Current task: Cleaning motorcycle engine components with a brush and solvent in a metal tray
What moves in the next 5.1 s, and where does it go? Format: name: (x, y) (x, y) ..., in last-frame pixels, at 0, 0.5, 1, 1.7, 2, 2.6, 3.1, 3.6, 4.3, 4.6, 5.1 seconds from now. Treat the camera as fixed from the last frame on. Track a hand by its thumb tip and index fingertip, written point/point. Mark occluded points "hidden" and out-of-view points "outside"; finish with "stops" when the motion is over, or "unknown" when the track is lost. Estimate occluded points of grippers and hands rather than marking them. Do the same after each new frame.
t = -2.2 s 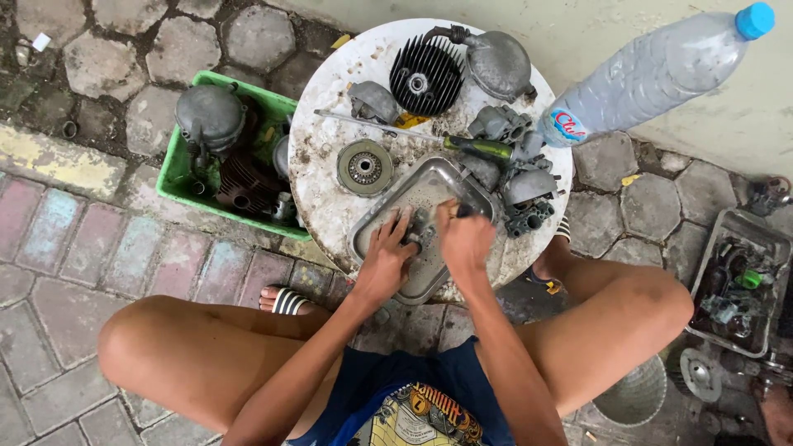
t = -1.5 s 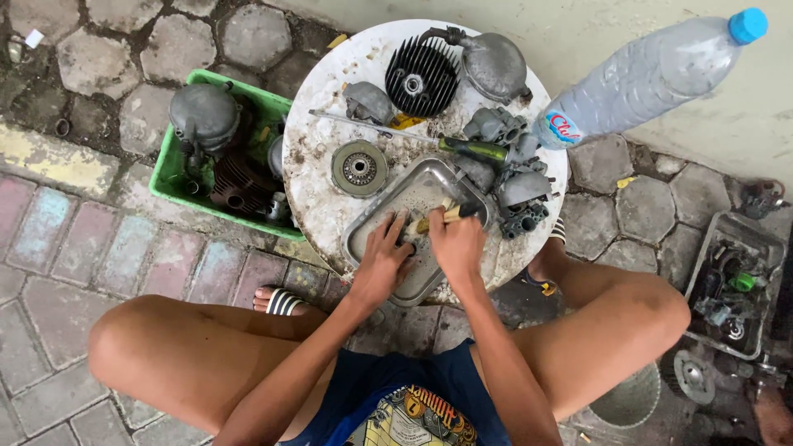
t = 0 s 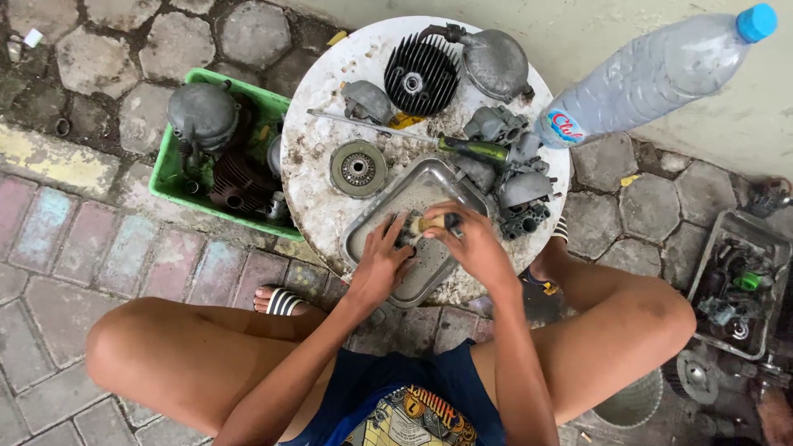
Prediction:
wooden paintbrush with black tip: (435, 222) (432, 217) (433, 216) (436, 216) (431, 221) (431, 220) (412, 180) (425, 182) (448, 221) (439, 216) (468, 213)
right hand: (428, 232)/(423, 221) (415, 217)/(422, 218) (423, 217)/(428, 211) (424, 217)/(430, 216) (419, 227)/(427, 223) (417, 224)/(425, 219) (432, 198)/(438, 196) (411, 204)/(419, 189) (437, 221)/(436, 220) (426, 216)/(426, 218) (455, 199)/(451, 197)

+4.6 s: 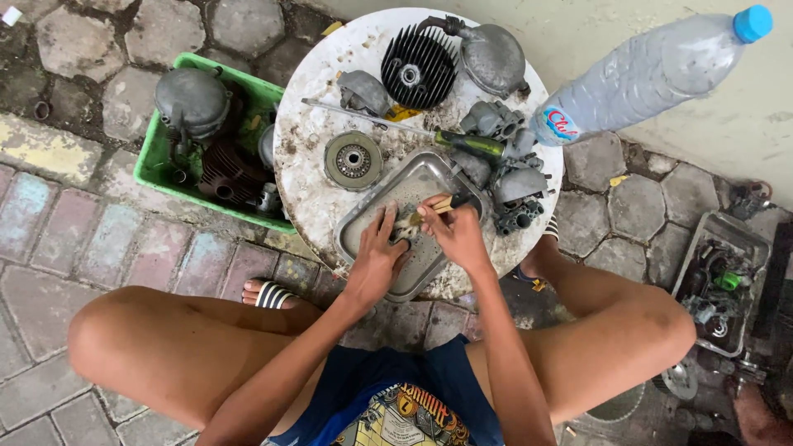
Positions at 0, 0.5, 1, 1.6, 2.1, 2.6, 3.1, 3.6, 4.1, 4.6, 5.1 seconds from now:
wooden paintbrush with black tip: (432, 211) (462, 208) (428, 212) (470, 203) (453, 229) (461, 248) (447, 244) stops
left hand: (411, 255)/(402, 253) (411, 249)/(400, 251) (414, 254)/(402, 251) (411, 251)/(397, 253) (413, 256)/(386, 214) (399, 235)/(386, 213) (398, 232)/(389, 213) (383, 222)/(379, 206) (378, 223)/(377, 201) (384, 225)/(383, 205) (386, 225)/(382, 208)
right hand: (420, 210)/(419, 212) (449, 193)/(445, 191) (412, 213)/(411, 214) (457, 187)/(459, 187) (439, 217)/(435, 222) (452, 234)/(452, 256) (451, 240)/(437, 254) (453, 241)/(431, 254) (449, 246)/(427, 260) (450, 248)/(439, 254) (455, 240)/(434, 256)

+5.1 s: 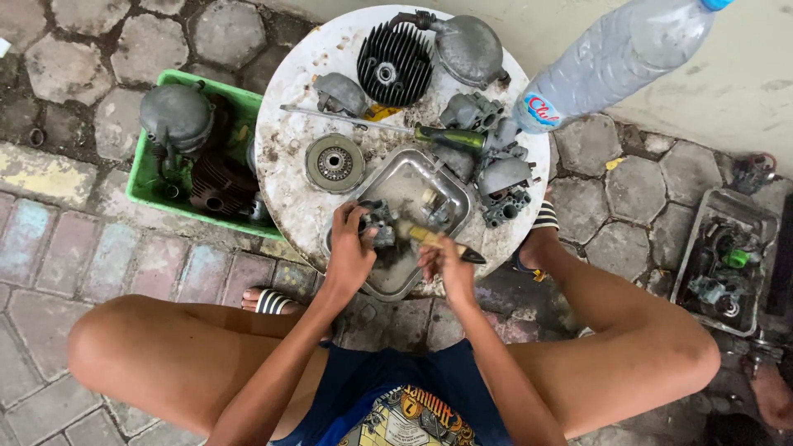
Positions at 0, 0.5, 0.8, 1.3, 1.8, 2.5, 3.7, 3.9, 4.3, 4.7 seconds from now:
wooden paintbrush with black tip: (437, 242) (428, 258) (441, 266) (412, 287) (423, 279) (442, 263) (435, 258) (441, 265) (432, 279) (452, 259)
left hand: (371, 226)/(366, 208) (383, 231)/(373, 213) (389, 246)/(378, 218) (372, 256)/(375, 223) (360, 249)/(369, 218) (389, 254)/(369, 229) (389, 250)/(367, 242) (369, 260)/(364, 244) (373, 255)/(362, 247) (389, 250)/(369, 248)
right hand: (443, 236)/(423, 253) (422, 256)/(416, 265) (443, 265)/(427, 273) (413, 285)/(408, 287) (415, 282)/(416, 300) (445, 263)/(431, 262) (435, 256)/(421, 268) (439, 267)/(426, 281) (433, 276)/(418, 285) (457, 260)/(439, 267)

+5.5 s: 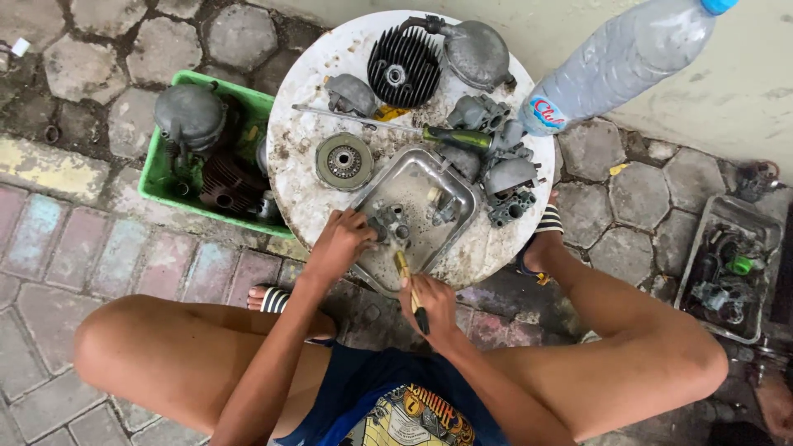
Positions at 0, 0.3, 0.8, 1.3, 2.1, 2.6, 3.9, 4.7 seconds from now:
wooden paintbrush with black tip: (410, 287) (433, 270) (450, 239) (438, 239) (443, 254) (431, 249) stops
left hand: (376, 249)/(370, 244) (375, 243)/(367, 243) (413, 247)/(371, 209) (410, 242)/(362, 206) (391, 270)/(394, 209) (386, 259)/(383, 211) (384, 257)/(386, 208) (380, 256)/(387, 209)
right hand: (407, 277)/(406, 290) (427, 275)/(427, 290) (453, 240)/(434, 253) (432, 236)/(418, 251) (443, 251)/(430, 267) (428, 239)/(421, 262) (418, 252)/(405, 245) (421, 251)/(411, 247)

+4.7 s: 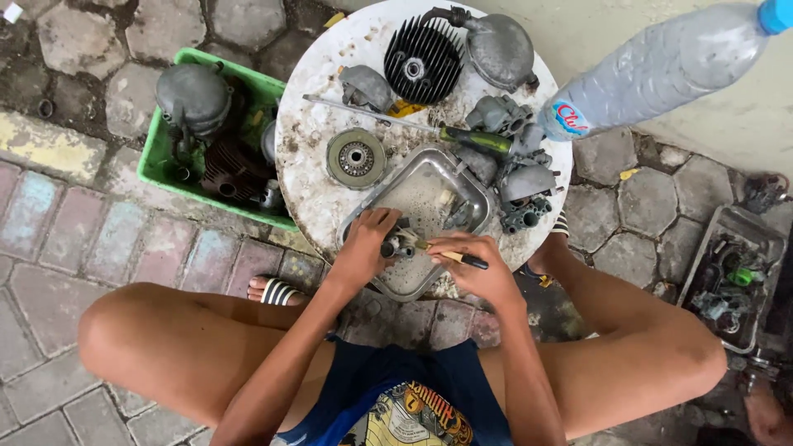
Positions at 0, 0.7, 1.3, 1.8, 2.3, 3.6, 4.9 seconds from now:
wooden paintbrush with black tip: (446, 253) (451, 231) (457, 223) (454, 226) (409, 251) (414, 225) (417, 221)
left hand: (390, 256)/(400, 210) (388, 256)/(396, 207) (394, 257)/(392, 210) (394, 256)/(381, 215) (393, 257)/(379, 220) (392, 255)/(381, 221) (388, 253)/(380, 227)
right hand: (436, 258)/(427, 253) (447, 225)/(444, 223) (454, 217)/(450, 215) (443, 216)/(440, 210) (412, 263)/(390, 246) (400, 224)/(407, 227) (404, 207)/(411, 225)

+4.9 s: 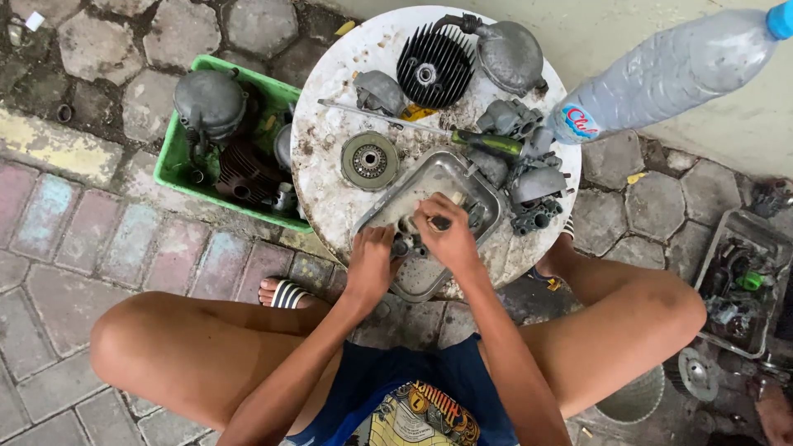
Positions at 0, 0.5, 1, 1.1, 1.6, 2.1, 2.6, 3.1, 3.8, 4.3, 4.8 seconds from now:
wooden paintbrush with black tip: (430, 222) (429, 225) (422, 230) (433, 227) (458, 245) (457, 237) (451, 246) (454, 251) (488, 250) (473, 259) (480, 235)
left hand: (400, 255)/(392, 229) (401, 253)/(393, 223) (405, 249)/(394, 224) (402, 247)/(392, 222) (402, 257)/(392, 224) (403, 256)/(393, 224) (406, 254)/(393, 225) (407, 254)/(394, 224) (405, 255)/(391, 224) (412, 252)/(410, 222) (416, 252)/(408, 230)
right hand: (417, 208)/(425, 226) (415, 212)/(419, 230) (408, 222)/(401, 224) (410, 225)/(409, 222) (459, 224)/(454, 243) (465, 218)/(455, 234) (442, 236)/(441, 251) (439, 242)/(453, 258) (476, 230)/(481, 248) (456, 254)/(461, 254) (477, 226)/(464, 235)

